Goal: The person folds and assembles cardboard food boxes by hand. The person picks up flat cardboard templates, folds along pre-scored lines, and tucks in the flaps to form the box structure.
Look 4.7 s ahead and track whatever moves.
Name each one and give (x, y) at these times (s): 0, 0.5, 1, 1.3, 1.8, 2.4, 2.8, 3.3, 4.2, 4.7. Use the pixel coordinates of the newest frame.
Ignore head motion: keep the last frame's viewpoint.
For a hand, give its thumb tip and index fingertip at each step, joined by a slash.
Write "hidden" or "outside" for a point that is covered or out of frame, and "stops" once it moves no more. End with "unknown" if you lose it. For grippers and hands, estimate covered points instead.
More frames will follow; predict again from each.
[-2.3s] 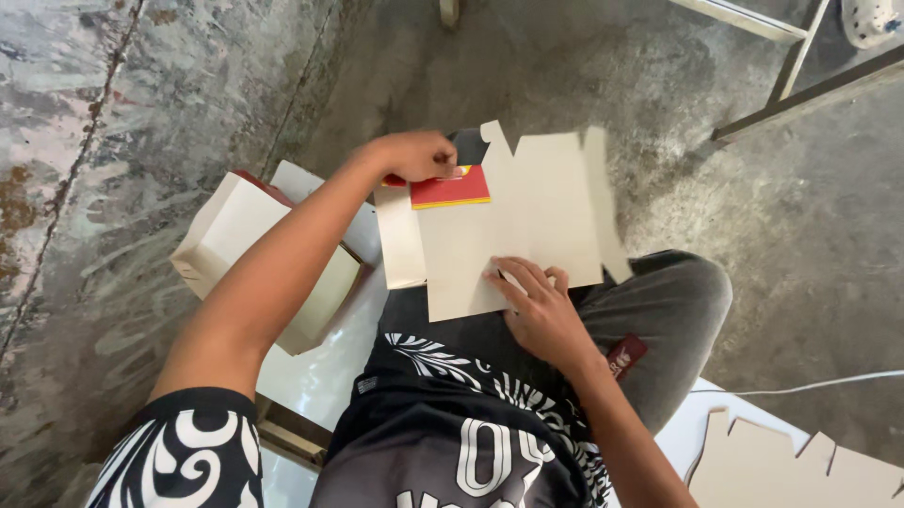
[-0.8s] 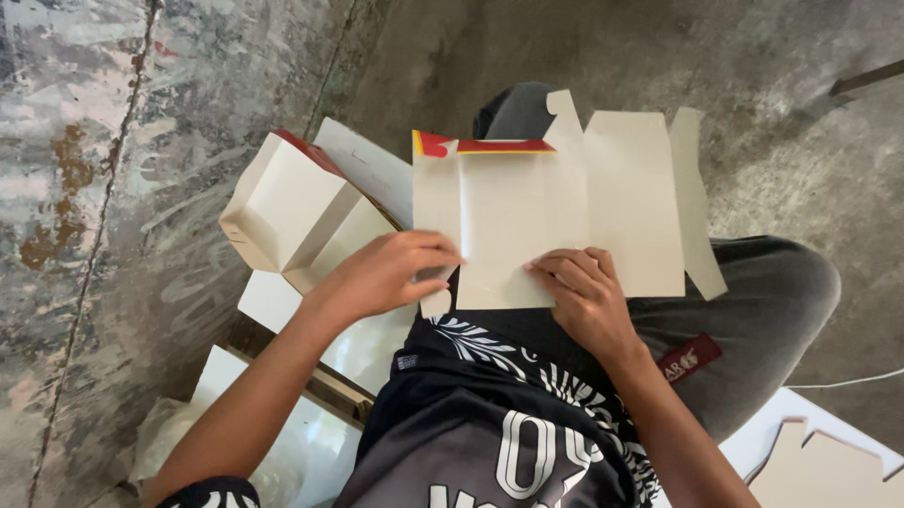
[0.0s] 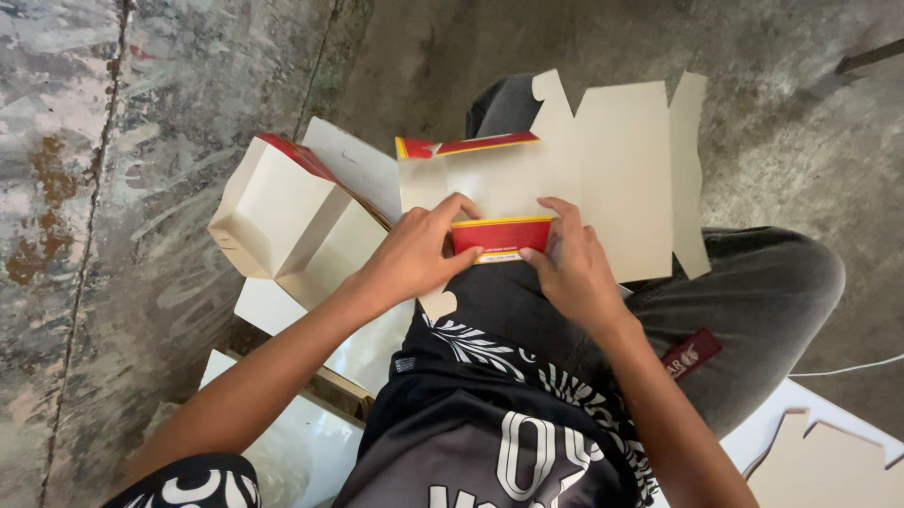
cream cardboard box template with red and yellow print: (557, 190) (552, 195) (556, 181) (558, 168) (565, 155) (553, 192) (522, 204) (514, 219) (509, 229) (502, 248)
left hand: (479, 253)/(471, 224) (478, 267)/(482, 249) (478, 244)/(472, 244) (479, 240)/(473, 246) (484, 247)/(480, 259) (541, 269)/(516, 263) (453, 237)/(445, 235) (452, 282)/(447, 281) (442, 315)/(453, 287) (435, 285)/(436, 268)
right hand: (525, 256)/(543, 201) (524, 261)/(512, 246) (521, 246)/(512, 232) (534, 252)/(527, 226) (525, 280)/(532, 272) (572, 230)/(548, 252) (552, 249)/(539, 275) (536, 309)/(532, 316) (533, 345)/(525, 303) (541, 301)/(535, 325)

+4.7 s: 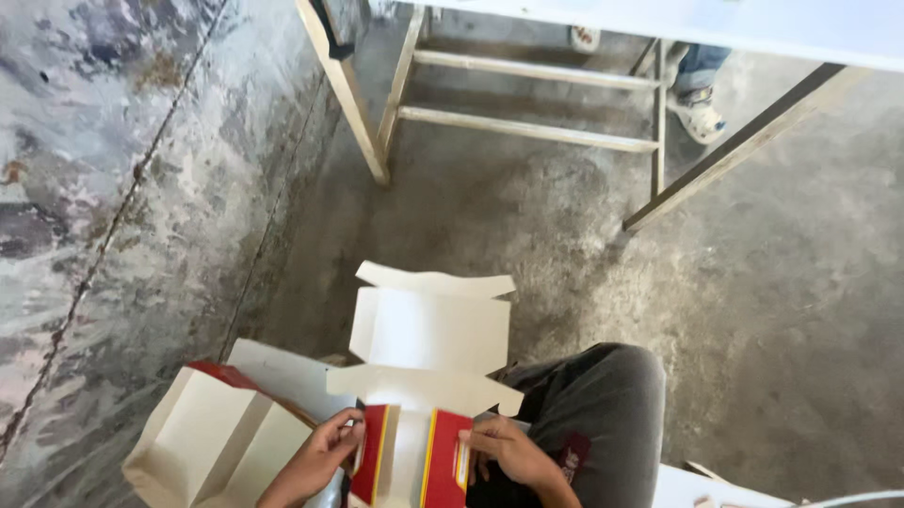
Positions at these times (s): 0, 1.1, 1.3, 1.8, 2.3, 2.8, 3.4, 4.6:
cream cardboard box template with red and yellow print: (422, 391) (413, 371) (414, 373) (412, 369) (418, 379) (424, 387) (440, 351) (449, 375)
left hand: (370, 443)/(370, 426) (367, 418)/(347, 385) (370, 421)/(347, 380) (326, 421)/(331, 376) (342, 421)/(346, 387) (351, 415)/(349, 387) (370, 380)/(362, 345) (368, 374)/(379, 365)
right hand: (463, 428)/(466, 454) (448, 418)/(457, 413) (452, 418)/(463, 407) (494, 412)/(473, 391) (490, 421)/(480, 401) (567, 420)/(574, 369) (426, 429)/(416, 394) (406, 430)/(397, 384)

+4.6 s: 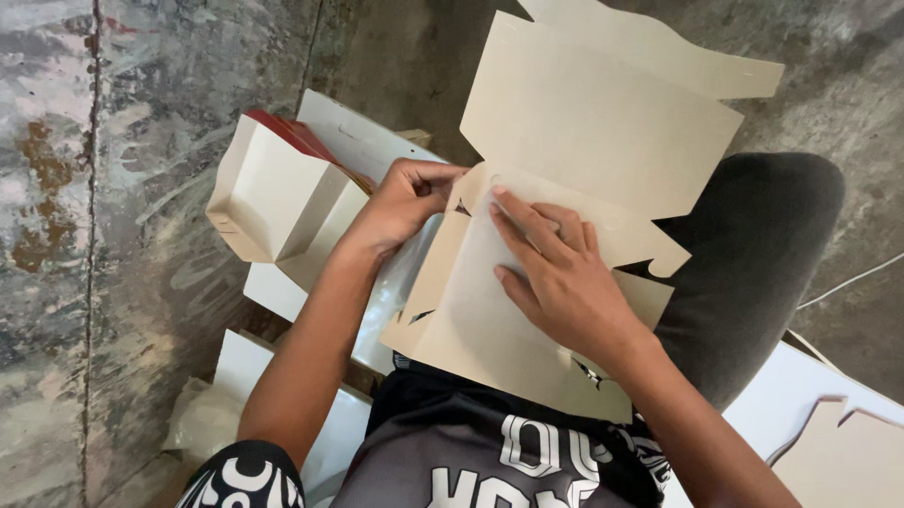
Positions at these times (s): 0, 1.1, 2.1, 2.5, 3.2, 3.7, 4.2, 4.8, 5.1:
left hand: (460, 191)/(475, 182) (450, 154)/(477, 167) (474, 211)/(479, 199) (492, 191)/(492, 187) (506, 171)/(485, 197) (511, 212)/(465, 224) (488, 226)/(447, 233) (496, 191)/(470, 218) (494, 176)/(466, 211)
right hand: (502, 276)/(501, 217) (496, 271)/(507, 202) (492, 259)/(491, 195) (499, 258)/(500, 206) (522, 201)/(545, 204) (531, 204)/(555, 204) (701, 219)/(700, 214) (678, 255)/(668, 248) (674, 256)/(665, 250)

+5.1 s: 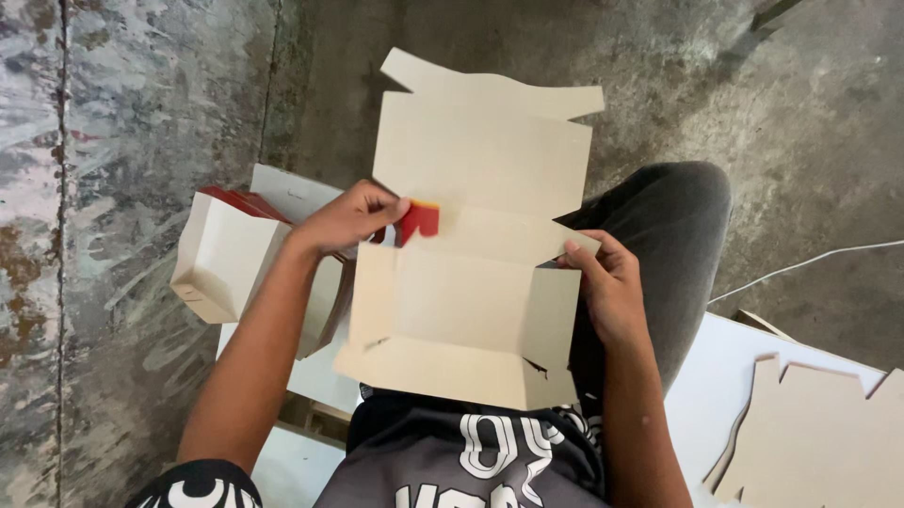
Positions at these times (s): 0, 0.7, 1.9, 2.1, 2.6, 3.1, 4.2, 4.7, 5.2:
cream cardboard box template with red and yellow print: (477, 236) (478, 237) (483, 245) (484, 237) (481, 239) (486, 244) (485, 256) (479, 255) (460, 265)
left hand: (410, 202)/(395, 236) (422, 250)/(408, 254) (427, 257)/(405, 262) (428, 240)/(399, 259) (425, 243)/(396, 261) (424, 245)/(396, 258) (421, 249)/(412, 267) (393, 225)/(411, 231) (390, 190)/(403, 179)
right hand: (570, 244)/(564, 241) (581, 248)/(550, 249) (541, 228)/(541, 245) (543, 233)/(541, 255) (532, 256)/(535, 275) (530, 272)/(537, 276) (562, 243)/(559, 285) (530, 274)/(525, 275) (527, 260)/(518, 278)

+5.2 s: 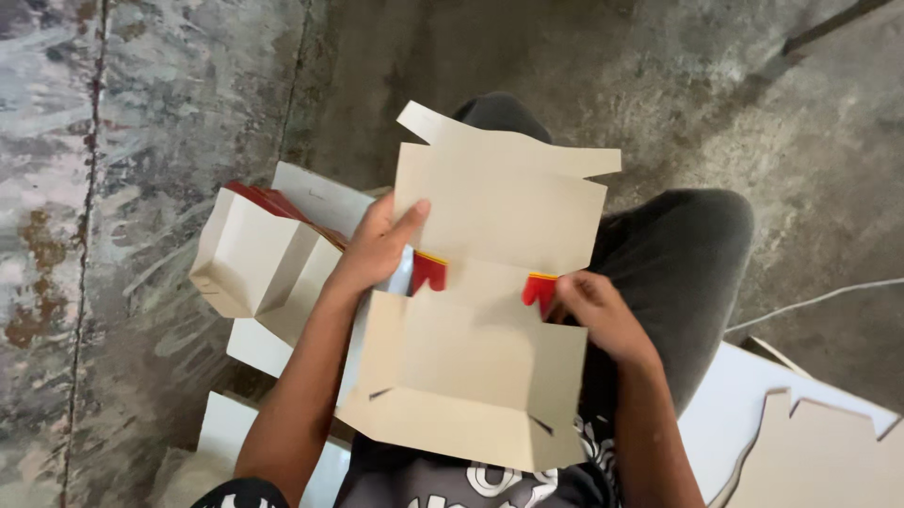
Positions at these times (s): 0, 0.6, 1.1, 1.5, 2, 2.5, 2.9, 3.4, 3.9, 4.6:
cream cardboard box template with red and yellow print: (487, 282) (490, 285) (492, 288) (496, 291) (493, 291) (488, 291) (489, 294) (499, 302) (500, 298) (499, 316)
left hand: (423, 204)/(434, 193) (392, 187)/(429, 181) (427, 197)/(451, 188) (452, 197)/(458, 203) (442, 180)/(452, 197) (434, 168)/(448, 182) (420, 197)/(431, 194) (430, 246)/(434, 237) (442, 256)/(428, 253) (426, 201)/(434, 206)
right hand: (555, 280)/(544, 297) (567, 233)/(575, 211) (570, 235)/(578, 213) (571, 239)/(580, 215) (570, 240)/(578, 221) (568, 244)/(575, 224) (567, 242)/(573, 222) (568, 237)/(575, 214) (587, 224)/(583, 208) (606, 225)/(578, 220)

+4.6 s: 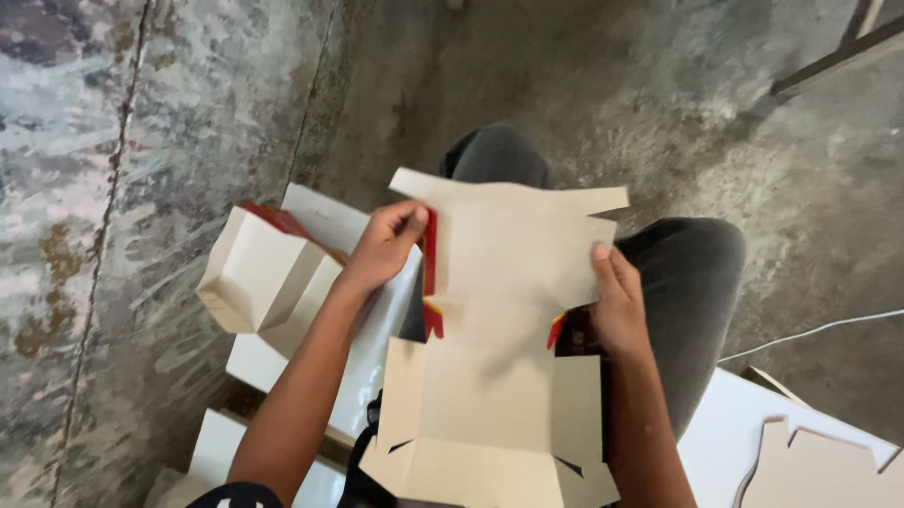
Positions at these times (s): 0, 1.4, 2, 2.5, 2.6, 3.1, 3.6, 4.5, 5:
left hand: (433, 215)/(439, 220) (448, 270)/(444, 256) (481, 236)/(453, 196) (487, 246)/(469, 200) (486, 246)/(471, 202) (540, 255)/(551, 225) (583, 239)/(570, 237) (575, 244)/(562, 235) (576, 251)/(557, 250)
right hand: (602, 245)/(575, 239) (605, 243)/(573, 247) (602, 257)/(563, 249) (586, 236)/(560, 250) (583, 236)/(559, 250) (565, 244)/(556, 255) (575, 269)/(568, 290) (567, 276)/(572, 307) (563, 282)/(566, 302)

